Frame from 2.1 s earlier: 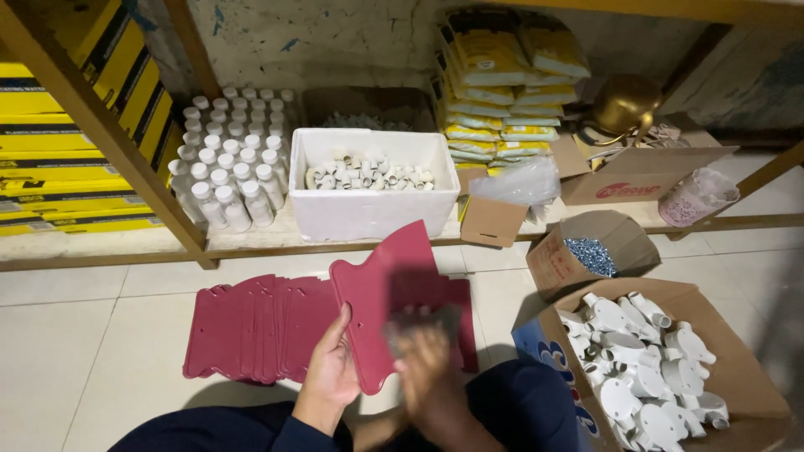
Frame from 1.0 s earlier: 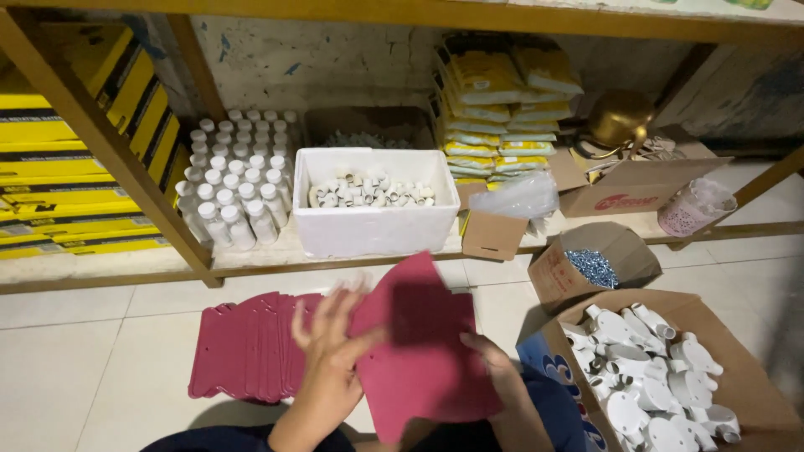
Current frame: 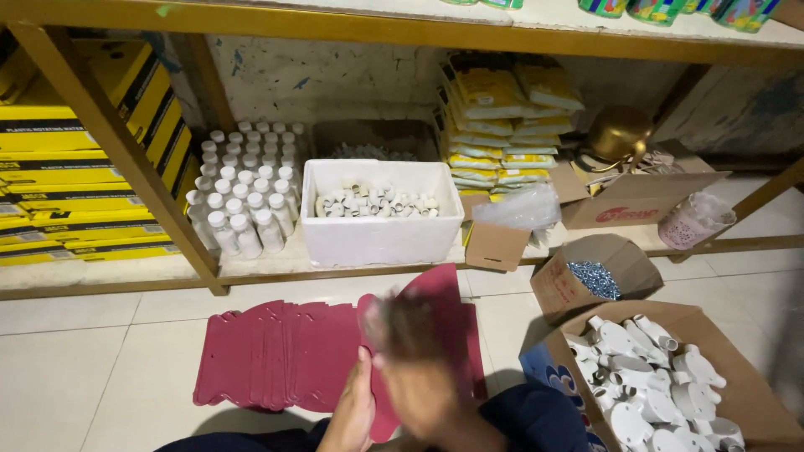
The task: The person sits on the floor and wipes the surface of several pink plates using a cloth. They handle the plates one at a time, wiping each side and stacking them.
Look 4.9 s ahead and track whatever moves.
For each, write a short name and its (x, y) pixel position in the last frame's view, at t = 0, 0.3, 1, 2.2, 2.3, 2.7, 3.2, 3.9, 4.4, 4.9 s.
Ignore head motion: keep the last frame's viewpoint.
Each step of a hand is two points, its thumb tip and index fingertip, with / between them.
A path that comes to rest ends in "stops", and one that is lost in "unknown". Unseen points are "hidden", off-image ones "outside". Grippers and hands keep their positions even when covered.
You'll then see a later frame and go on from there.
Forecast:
pink plastic plate: (415, 345) (412, 364) (412, 368) (385, 307) (379, 303) (443, 360) (418, 321) (404, 320) (400, 318) (393, 322)
gray cloth: (396, 321) (435, 276) (430, 281) (443, 345) (470, 339) hidden hidden (472, 361) stops
left hand: (359, 348)/(367, 354) (364, 357)/(368, 362) (362, 362)/(364, 362) (329, 313)/(368, 300) (340, 318)/(355, 299) (378, 363)/(424, 354) (378, 336)/(385, 328) (363, 335)/(370, 323) (358, 334)/(364, 321) (352, 338)/(357, 324)
right hand: (394, 343)/(384, 299) (426, 301)/(424, 264) (429, 308)/(428, 271) (441, 372)/(432, 337) (473, 357)/(467, 333) (488, 383)/(473, 335) (460, 337)/(454, 324) (470, 331)/(463, 328) stops

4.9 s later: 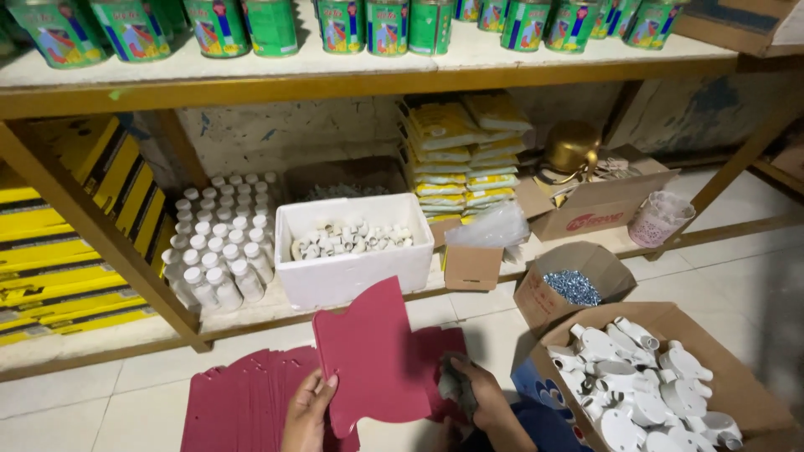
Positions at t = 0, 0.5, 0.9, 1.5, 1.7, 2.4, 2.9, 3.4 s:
pink plastic plate: (372, 358) (353, 367) (341, 363) (317, 402) stops
pink plastic plate: (436, 358) (436, 358) (436, 358) (436, 358) (436, 358) (436, 358) (442, 334) (450, 327)
gray cloth: (456, 385) (458, 385) (459, 384) (464, 384) (466, 382) (479, 377) (468, 372) (476, 370)
left hand: (334, 379)/(339, 364) (318, 387)/(319, 375) (307, 388)/(303, 382) (298, 420)/(276, 407) (298, 430)/(283, 396) (394, 401)/(391, 389) (416, 405)/(403, 401) (413, 387)/(396, 370)
right hand: (453, 360)/(448, 356) (455, 359)/(449, 360) (457, 359)/(452, 357) (463, 359)/(460, 362) (468, 356)/(461, 358) (484, 351)/(472, 350) (471, 347)/(467, 356) (485, 346)/(472, 345)

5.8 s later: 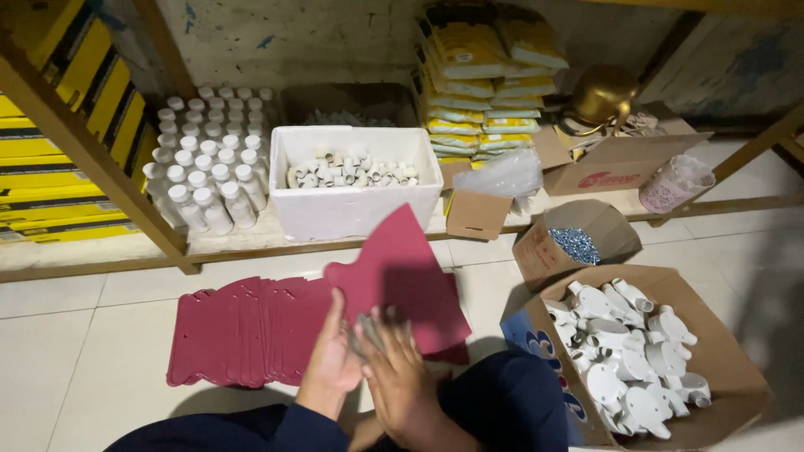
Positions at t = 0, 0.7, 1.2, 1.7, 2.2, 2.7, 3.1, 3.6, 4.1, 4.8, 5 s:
pink plastic plate: (397, 286) (367, 288) (427, 332) (413, 326) (406, 326) (387, 303) (383, 287) (365, 276) (398, 292) (315, 333) (304, 331)
gray cloth: (374, 334) (464, 309) (479, 343) (428, 305) (383, 299) (368, 328) (376, 347) (454, 328) (467, 326) (451, 316) (451, 314)
left hand: (340, 293)/(380, 300) (322, 297)/(345, 285) (359, 331)/(386, 292) (364, 309)/(377, 313) (359, 314)/(366, 312) (334, 301)/(366, 304) (323, 288)/(357, 287) (351, 304)/(344, 290) (324, 309)/(326, 274) (306, 340)/(294, 335) (299, 350)/(278, 333)
right hand: (376, 357)/(369, 315) (463, 325)/(453, 309) (461, 318)/(455, 294) (416, 327)/(422, 292) (381, 319)/(377, 282) (371, 354)/(361, 316) (373, 375)/(358, 341) (466, 297)/(449, 304) (445, 298)/(445, 289) (453, 289)/(450, 293) (455, 289)/(451, 294)

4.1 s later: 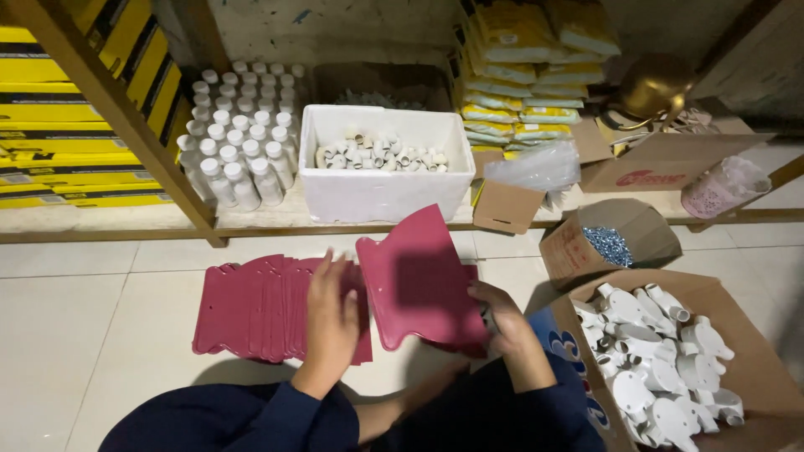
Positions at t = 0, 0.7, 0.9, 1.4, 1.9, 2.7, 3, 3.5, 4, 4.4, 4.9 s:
pink plastic plate: (421, 281) (335, 315) (323, 313) stops
pink plastic plate: (437, 306) (437, 306) (437, 306) (437, 306) (437, 306) (435, 306) (447, 295) (437, 318) (407, 307) (403, 301) (378, 286)
gray cloth: (489, 321) (473, 309) (473, 307) (484, 305) (484, 302) (480, 297) (491, 293) (430, 265) (439, 260) (419, 292) (422, 316)
left hand: (347, 293)/(351, 259) (325, 321)/(313, 316) (318, 330)/(298, 313) (369, 353)/(367, 323) (400, 324)/(391, 305) (442, 323)/(423, 318) (435, 318)/(427, 299) (414, 363)/(417, 313) (394, 359)/(391, 320) (363, 305)/(399, 298) (332, 293)/(373, 286)
right hand: (468, 291)/(469, 282) (477, 282)/(472, 286) (479, 282)/(474, 287) (492, 280)/(486, 280) (494, 278)/(487, 281) (486, 271)/(480, 275) (508, 272)/(492, 269) (421, 287)/(413, 256) (429, 282)/(429, 250) (397, 319)/(406, 277) (414, 343)/(407, 307)

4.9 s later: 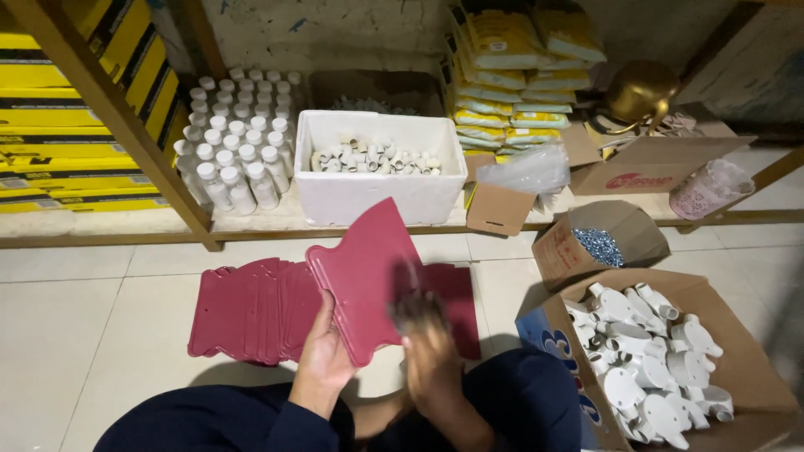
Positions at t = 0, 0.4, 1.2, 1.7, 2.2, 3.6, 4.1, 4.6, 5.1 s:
pink plastic plate: (373, 280) (372, 275) (403, 318) (412, 321) (396, 296) (418, 304) (368, 293) (323, 313) (325, 316)
gray cloth: (416, 311) (462, 329) (429, 316) (384, 295) (396, 309) (466, 341) (421, 352) (430, 324) (485, 306)
left hand: (328, 290)/(368, 284) (364, 315)/(356, 304) (354, 303)/(371, 300) (361, 314)/(364, 307) (344, 299)/(357, 299) (382, 323)/(409, 316) (348, 307)/(334, 302) (319, 330)/(293, 316) (343, 336)/(332, 313)
right hand: (409, 338)/(401, 303) (475, 300)/(455, 303) (418, 337)/(414, 305) (377, 319)/(366, 280) (378, 340)/(375, 306) (440, 317)/(435, 302) (414, 331)/(410, 314) (424, 309)/(431, 308) (491, 284)/(491, 283)

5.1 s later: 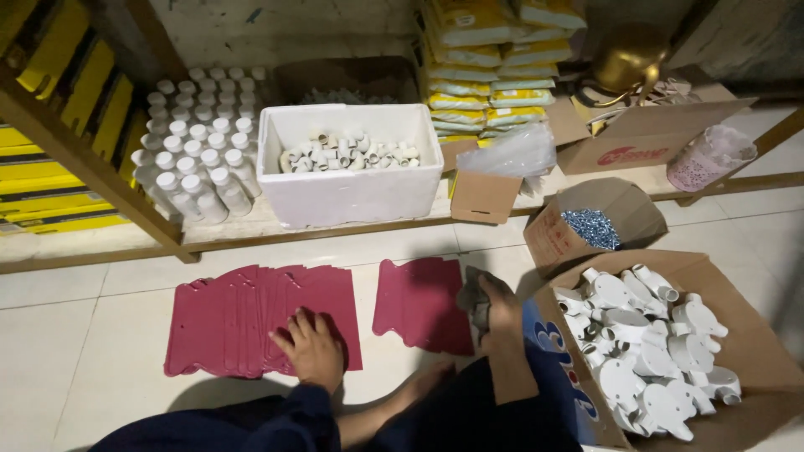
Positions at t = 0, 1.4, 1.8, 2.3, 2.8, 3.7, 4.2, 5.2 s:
pink plastic plate: (422, 304) (424, 300) (421, 297) (356, 366) (325, 354) (376, 401) (351, 349) (354, 377)
gray cloth: (475, 301) (456, 298) (440, 289) (371, 307) (374, 327) (385, 301) (416, 322) (445, 319)
left hand: (333, 340)/(321, 317) (424, 327)/(409, 320) (413, 317)/(398, 299) (393, 365)/(384, 308) (340, 317)/(375, 317) (352, 326)/(367, 314) (325, 304)/(356, 297) (337, 318)/(351, 312)
right hand: (480, 278)/(481, 276) (464, 281)/(462, 274) (453, 279)/(443, 274) (370, 324)/(362, 293) (368, 358)/(363, 337) (379, 322)/(370, 285) (402, 348)/(401, 312) (432, 319)/(435, 305)

